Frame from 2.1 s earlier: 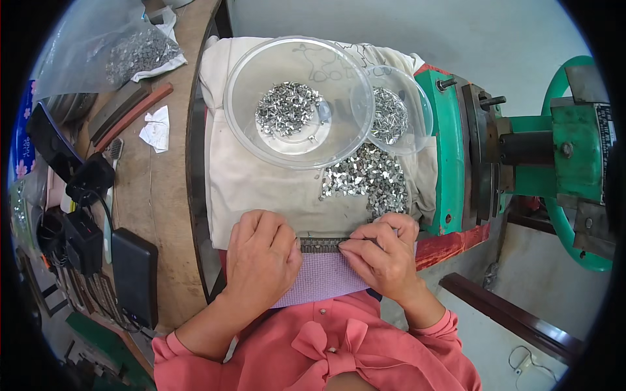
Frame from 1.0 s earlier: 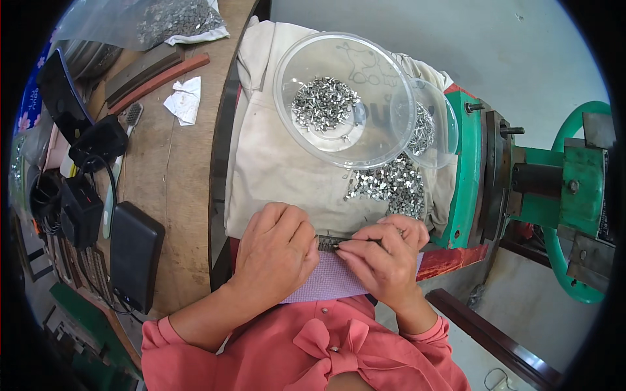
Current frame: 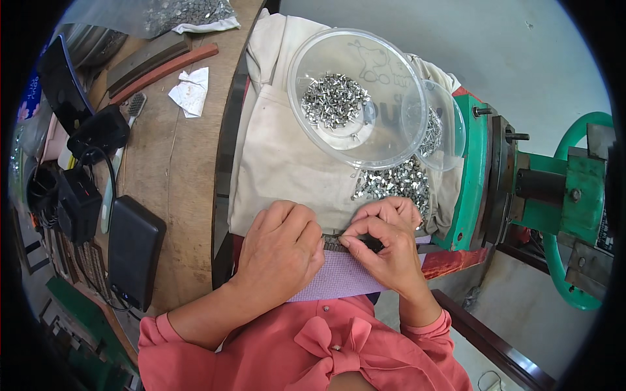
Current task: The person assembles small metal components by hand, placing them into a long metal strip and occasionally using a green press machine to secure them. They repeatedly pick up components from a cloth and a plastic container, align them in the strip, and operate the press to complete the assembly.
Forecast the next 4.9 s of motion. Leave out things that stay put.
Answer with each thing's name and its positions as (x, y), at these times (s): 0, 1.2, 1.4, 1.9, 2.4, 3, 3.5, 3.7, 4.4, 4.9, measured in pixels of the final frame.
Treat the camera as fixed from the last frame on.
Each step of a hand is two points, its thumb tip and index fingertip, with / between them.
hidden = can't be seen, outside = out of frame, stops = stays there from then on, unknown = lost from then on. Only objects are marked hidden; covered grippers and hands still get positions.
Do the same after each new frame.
slotted dark metal strip: (333, 243) (335, 242) (333, 243) (354, 244) (344, 243) stops
left hand: (311, 244)/(312, 239) (316, 240)/(316, 236) (313, 232)/(311, 229) (357, 250)/(359, 249) (451, 164)/(467, 150) (310, 256)/(308, 214) (320, 253)/(319, 204) (319, 253)/(317, 204) stops
right hand: (346, 242)/(351, 236) (349, 255)/(351, 249) (353, 255)/(356, 249) (369, 259)/(376, 256) (385, 260)/(394, 259) (378, 255)/(386, 253) stops

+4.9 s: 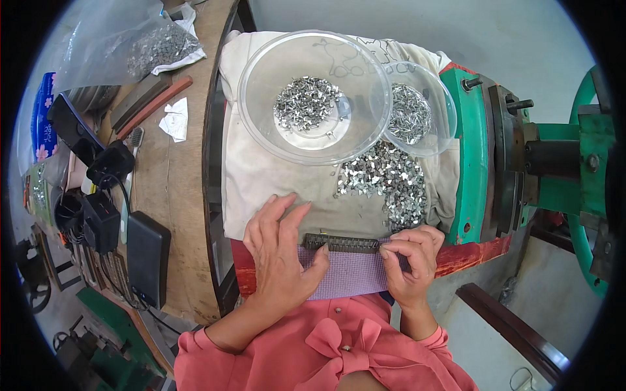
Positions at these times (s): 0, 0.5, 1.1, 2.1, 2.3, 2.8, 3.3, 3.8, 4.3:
left hand: (314, 250)/(303, 204) (305, 259)/(290, 213) (301, 261)/(290, 218) (298, 259)/(292, 223) (298, 259)/(291, 223) (301, 260)/(296, 235) stops
right hand: (379, 249)/(385, 247) (348, 257)/(352, 252) (339, 253)/(339, 245) (398, 245)/(401, 237) (385, 246)/(388, 237) (376, 248)/(382, 240) (376, 251)/(381, 241) (377, 246)/(381, 239) (376, 246)/(382, 238)

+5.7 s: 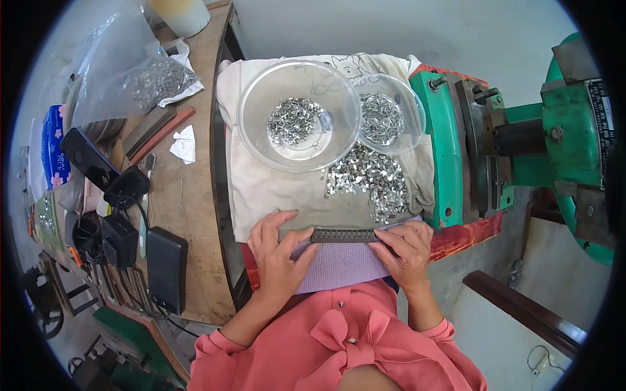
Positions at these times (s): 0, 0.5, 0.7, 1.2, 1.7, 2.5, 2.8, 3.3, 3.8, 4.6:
flat plain metal bar: hidden (415, 228) (422, 230) (422, 230) (426, 233) (427, 234) (426, 239) (359, 244) (341, 237) (342, 235)
right hand: (371, 246)/(378, 232) (386, 245)/(392, 236) (412, 244)/(416, 236) (425, 246)/(436, 230) (429, 247)/(437, 233) (427, 244)/(436, 232) (425, 249)/(434, 234) (377, 251)/(380, 235) (359, 246)/(357, 229) (366, 245)/(372, 227)

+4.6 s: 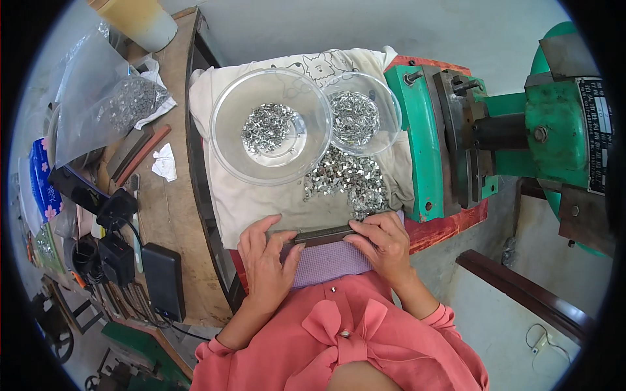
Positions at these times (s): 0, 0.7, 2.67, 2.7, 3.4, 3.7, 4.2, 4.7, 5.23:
slotted dark metal strip: (324, 238) (412, 238) (462, 189) (462, 188) (465, 186) (464, 184) (458, 178) (457, 177) (458, 146)
flat plain metal bar: (324, 234) (415, 234) (466, 184) (466, 183) (469, 182) (468, 180) (462, 176) (461, 175) (461, 146)
sliding steel die block: (469, 177) (469, 177) (469, 177) (469, 177) (469, 181) (468, 180) (471, 179) (470, 177) (471, 149)
left hand: (298, 250)/(291, 235) (389, 239)/(399, 226) (438, 191)/(465, 167) (438, 190)/(465, 167) (437, 191)/(464, 167) (433, 194)/(462, 170) (441, 208)/(452, 147) (443, 205)/(450, 146) (447, 169)/(450, 114)
right hand: (349, 240)/(354, 224) (419, 246)/(431, 238) (459, 202)/(469, 190) (463, 199)/(471, 187) (467, 169)/(465, 164) (468, 169)/(464, 159) (521, 208)/(527, 201) unknown

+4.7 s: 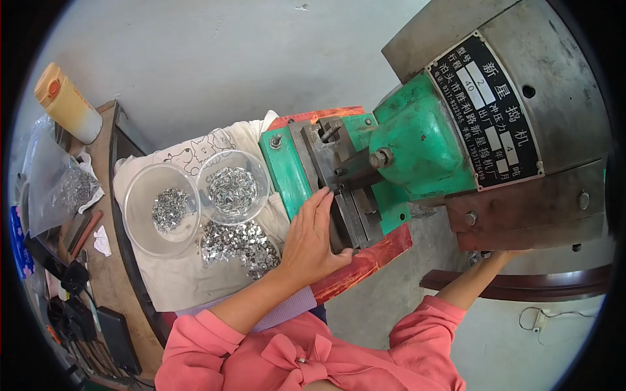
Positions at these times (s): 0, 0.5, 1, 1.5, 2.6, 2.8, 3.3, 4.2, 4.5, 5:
slotted dark metal strip: (349, 220) (344, 191) (344, 189) (342, 189) (344, 189) (345, 201) (347, 227) stops
flat plain metal bar: (353, 217) (348, 189) (348, 187) (346, 188) (348, 188) (349, 199) (350, 225) stops
sliding steel die block: (356, 218) (353, 191) (353, 189) (352, 190) (354, 191) (354, 200) (356, 225) stops
left hand: (344, 249)/(331, 193) (341, 214)/(327, 163) (342, 212)/(329, 158) (341, 213)/(327, 160) (343, 212)/(330, 157) (340, 223)/(329, 168) (342, 252)/(332, 199) (343, 260)/(333, 194) (345, 260)/(335, 194) (338, 255)/(340, 196)

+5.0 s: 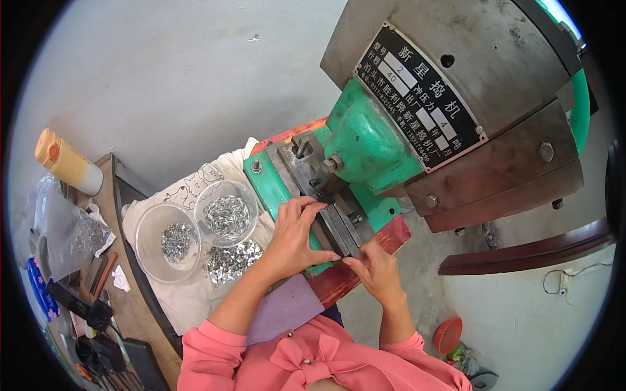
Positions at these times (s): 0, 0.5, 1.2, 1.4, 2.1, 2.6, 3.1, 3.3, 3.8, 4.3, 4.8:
slotted dark metal strip: (337, 233) (345, 243) (296, 306) (267, 307) (253, 307) (255, 308) (251, 309) (250, 315) (243, 317) (190, 280) (161, 238)
flat plain metal bar: (341, 230) (348, 241) (298, 301) (268, 302) (264, 310) (303, 305) hidden hidden hidden (270, 313) (270, 313)
left hand: (333, 259)/(324, 204) (317, 261)/(315, 243) (278, 312)/(280, 292) (254, 317)/(251, 300) (252, 327)/(242, 304) (249, 328)/(242, 305) (243, 322)/(240, 304) (227, 313)/(241, 307) (228, 317)/(247, 313) (169, 299)/(183, 283) (153, 262)/(151, 243)
right hand: (342, 261)/(362, 255) (348, 261)/(357, 252) (312, 311)/(308, 302) (284, 305)/(283, 292) (274, 312)/(266, 301) (311, 309)/(306, 298) (263, 314)/(248, 301) (264, 315)/(249, 306) (258, 315)/(239, 307) (250, 301)/(234, 282) (264, 303)/(251, 289)

